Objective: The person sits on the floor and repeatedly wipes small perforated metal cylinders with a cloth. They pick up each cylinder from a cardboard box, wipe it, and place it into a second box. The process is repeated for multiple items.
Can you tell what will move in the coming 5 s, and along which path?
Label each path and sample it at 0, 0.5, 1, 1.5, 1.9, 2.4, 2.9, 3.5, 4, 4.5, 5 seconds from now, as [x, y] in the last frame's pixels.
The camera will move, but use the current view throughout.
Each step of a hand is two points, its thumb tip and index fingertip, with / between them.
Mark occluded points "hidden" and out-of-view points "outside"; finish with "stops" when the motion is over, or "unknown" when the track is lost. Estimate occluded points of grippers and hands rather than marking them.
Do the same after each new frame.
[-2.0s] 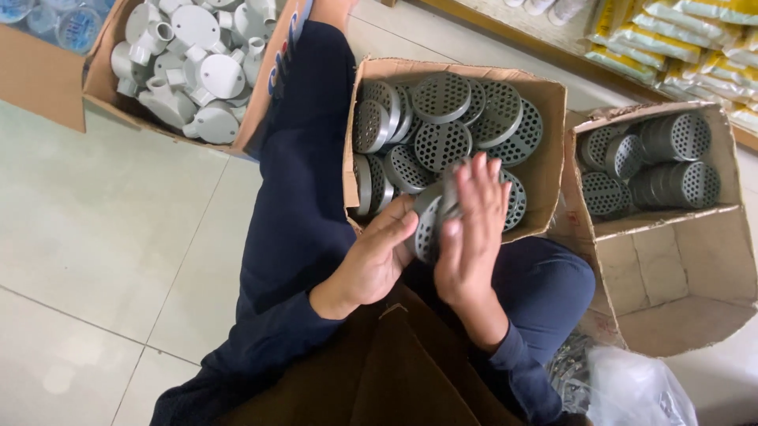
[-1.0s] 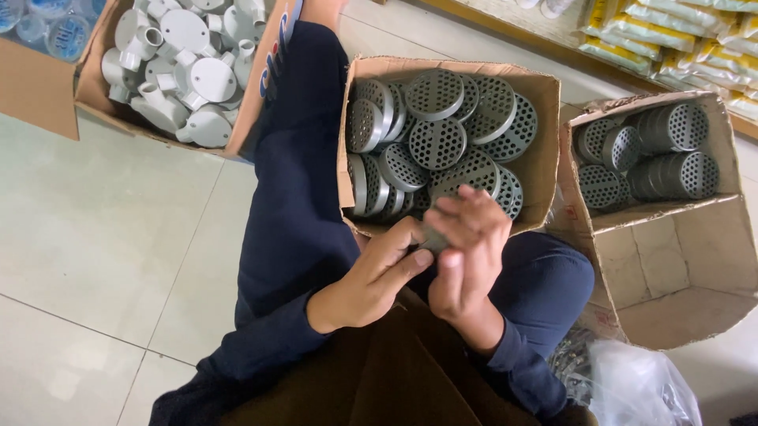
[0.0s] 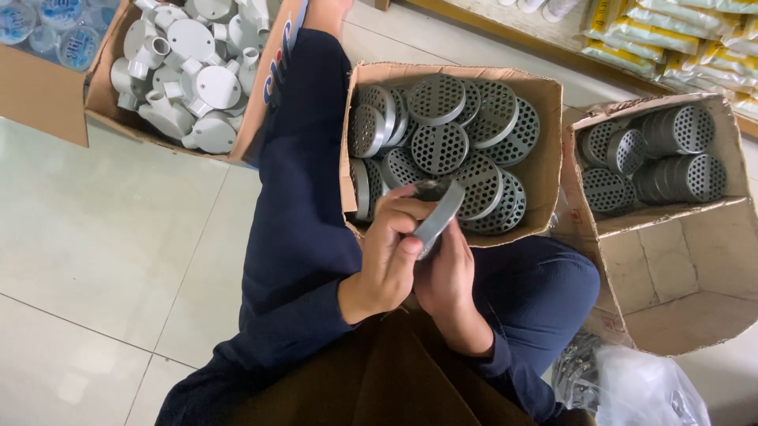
gray wiping cloth: [431, 194] [450, 258] [447, 242] [399, 213] [398, 215] [402, 245] [398, 217] [426, 211] [458, 229] [450, 205] [448, 215]
gray perforated round strainer: [438, 218] [425, 193] [405, 213] [409, 214] [412, 212] [406, 210] [413, 211] [412, 227] [411, 223] [419, 228] [418, 216]
left hand: [416, 239]/[422, 237] [429, 231]/[412, 230] [373, 184]/[424, 170] [388, 171]/[415, 180] [390, 181]/[421, 174] [390, 186]/[404, 167] [385, 182]/[418, 170] [391, 194]/[419, 184] [399, 203]/[415, 189] [434, 237]/[430, 206] [429, 220]/[416, 202]
right hand: [449, 216]/[429, 194] [477, 204]/[427, 204] [421, 229]/[432, 216] [403, 238]/[389, 210] [404, 240]/[384, 218] [418, 254]/[402, 235] [414, 252]/[394, 226] [431, 221]/[419, 204] [468, 241]/[462, 210] [441, 210]/[449, 192] [437, 214]/[445, 207]

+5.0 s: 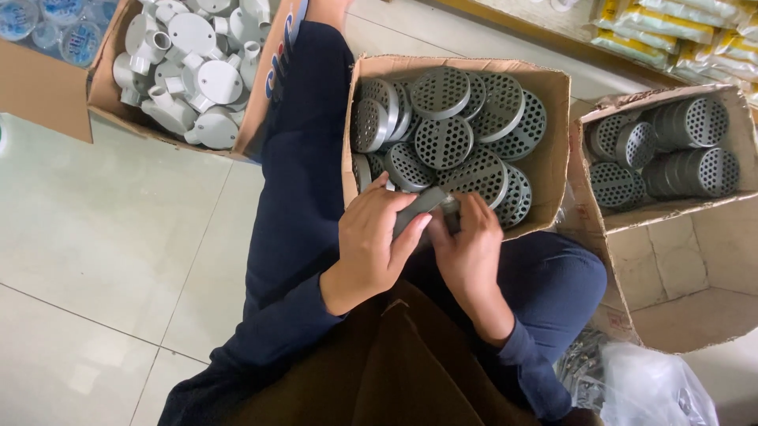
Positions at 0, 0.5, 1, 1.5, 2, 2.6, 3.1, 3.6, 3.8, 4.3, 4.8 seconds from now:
gray wiping cloth: [450, 211] [449, 219] [415, 275] [629, 176] [563, 201] [450, 244] [470, 227] [454, 201] [446, 188] [483, 225] [443, 194]
gray perforated round strainer: [419, 212] [429, 215] [423, 165] [418, 177] stops
gray perforated round strainer: [636, 144] [636, 144] [636, 144] [636, 144] [662, 148] [421, 201] [408, 217] [400, 227] [403, 222] [405, 217] [422, 226]
left hand: [429, 217]/[417, 199] [435, 211]/[437, 198] [423, 175]/[423, 163] [440, 207]/[441, 204] [437, 203]/[438, 201] [433, 193]/[421, 159] [393, 192]/[419, 181] [399, 183]/[439, 193] [383, 179]/[432, 178] [367, 176]/[424, 165] [409, 194]/[446, 188]
right hand: [439, 210]/[447, 203] [446, 212]/[459, 206] [416, 257]/[404, 246] [640, 154]/[651, 149] [656, 157]/[652, 165] [426, 246]/[442, 216] [469, 231]/[476, 197] [390, 250]/[406, 191] [408, 245]/[412, 199] [517, 219]/[498, 189] [441, 228]/[449, 169]

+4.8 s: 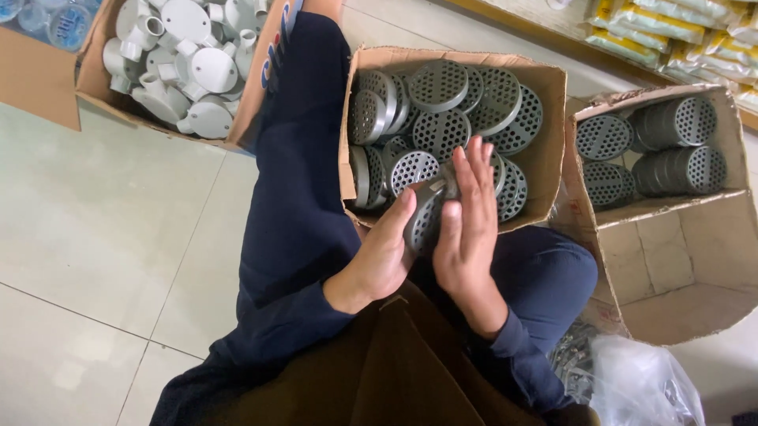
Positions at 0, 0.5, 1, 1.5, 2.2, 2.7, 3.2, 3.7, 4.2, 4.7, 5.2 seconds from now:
gray wiping cloth: [448, 183] [439, 203] [499, 209] [481, 214] [458, 224] [410, 241] [413, 220] [433, 204] [409, 210] [412, 217] [442, 200]
gray perforated round strainer: [425, 215] [420, 205] [440, 197] [446, 227] [434, 199] [411, 196] [423, 205] [417, 214] [425, 207] [413, 205] [426, 216]
left hand: [413, 183]/[450, 178] [412, 185]/[434, 163] [424, 223]/[433, 205] [442, 248]/[449, 228] [411, 196]/[414, 200] [399, 177]/[414, 162] [395, 160]/[444, 178] [398, 176]/[430, 181] [402, 178]/[430, 187] [395, 169]/[424, 175] [412, 184]/[440, 178]
right hand: [445, 217]/[453, 158] [416, 243]/[439, 193] [524, 208]/[518, 182] [490, 232]/[476, 189] [479, 211]/[474, 178] [404, 243]/[413, 226] [400, 238]/[398, 219] [431, 219]/[434, 200] [423, 225]/[418, 211] [431, 235]/[414, 216] [450, 208]/[435, 197]

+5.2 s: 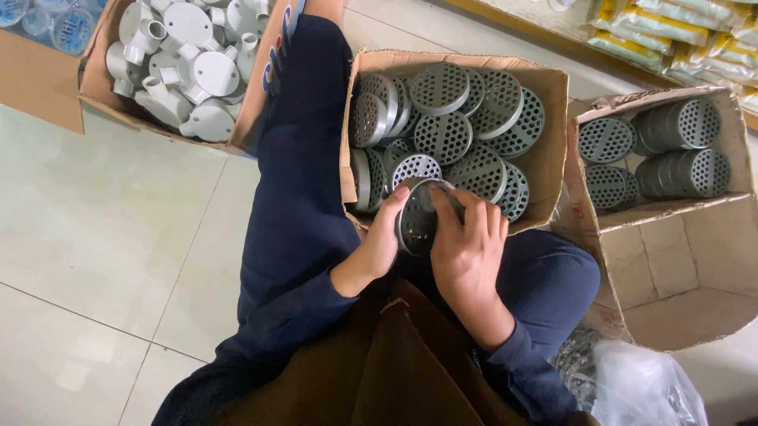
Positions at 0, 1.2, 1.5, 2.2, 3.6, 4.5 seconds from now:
gray wiping cloth: [441, 201] [469, 196] [447, 201] [445, 271] [579, 210] [445, 210]
gray perforated round strainer: [425, 217] [439, 216] [427, 211] [407, 150] [394, 152] [394, 152]
gray perforated round strainer: [605, 140] [605, 140] [605, 140] [605, 140] [566, 161] [416, 203]
left hand: [410, 185]/[439, 179] [444, 236]/[447, 193] [435, 218]/[424, 205] [416, 152]/[407, 137] [447, 179]/[450, 156] [400, 191]/[404, 206]
right hand: [448, 209]/[434, 197] [458, 202]/[466, 189] [436, 206]/[454, 190] [452, 241]/[430, 258] [578, 183]/[603, 172] [451, 216]/[462, 166]

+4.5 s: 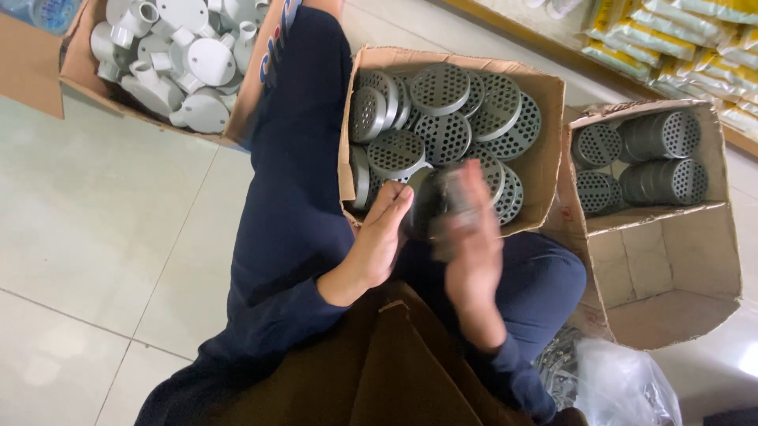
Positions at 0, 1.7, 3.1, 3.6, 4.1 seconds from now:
gray wiping cloth: [450, 211] [422, 210] [433, 230] [464, 238] [494, 204]
gray perforated round strainer: [424, 204] [423, 220] [459, 181] [445, 189] [420, 190]
left hand: [406, 190]/[409, 205] [431, 218]/[451, 215] [439, 212]/[435, 204] [444, 232]/[441, 222] [415, 189]/[431, 174]
right hand: [456, 217]/[468, 167] [429, 236]/[411, 192] [444, 210]/[427, 200] [465, 202]/[461, 181] [479, 204]/[503, 190]

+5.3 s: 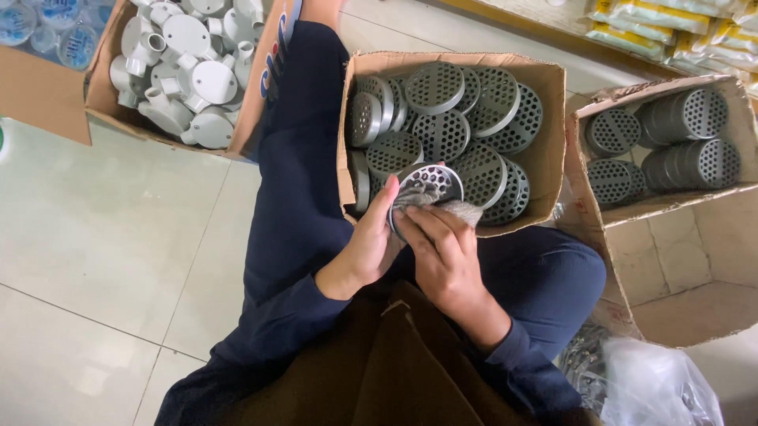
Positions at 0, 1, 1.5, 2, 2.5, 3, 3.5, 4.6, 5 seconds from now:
gray wiping cloth: [438, 208] [462, 218] [445, 201] [435, 200] [435, 219] [518, 221] [656, 169] [591, 230] [491, 222]
gray perforated round strainer: [425, 199] [426, 190] [423, 210] [419, 212] [423, 192] [403, 131] [408, 140] [389, 149] [389, 149]
gray perforated round strainer: [609, 180] [609, 180] [609, 180] [609, 180] [609, 180] [609, 180] [609, 180] [528, 201] [423, 197]
left hand: [393, 175]/[439, 180] [425, 202]/[433, 163] [436, 216]/[445, 188] [432, 211]/[429, 195] [394, 196]/[404, 187] [401, 134]/[397, 124] [424, 162]/[418, 142] [431, 187]/[434, 179] [411, 190]/[412, 182]
right hand: [415, 225]/[396, 214] [483, 203]/[464, 187] [438, 202]/[443, 180] [441, 201]/[433, 186] [436, 202]/[448, 204] [549, 217]/[517, 201] [638, 165]/[651, 158] [559, 216]/[587, 192] [505, 208]/[490, 186]

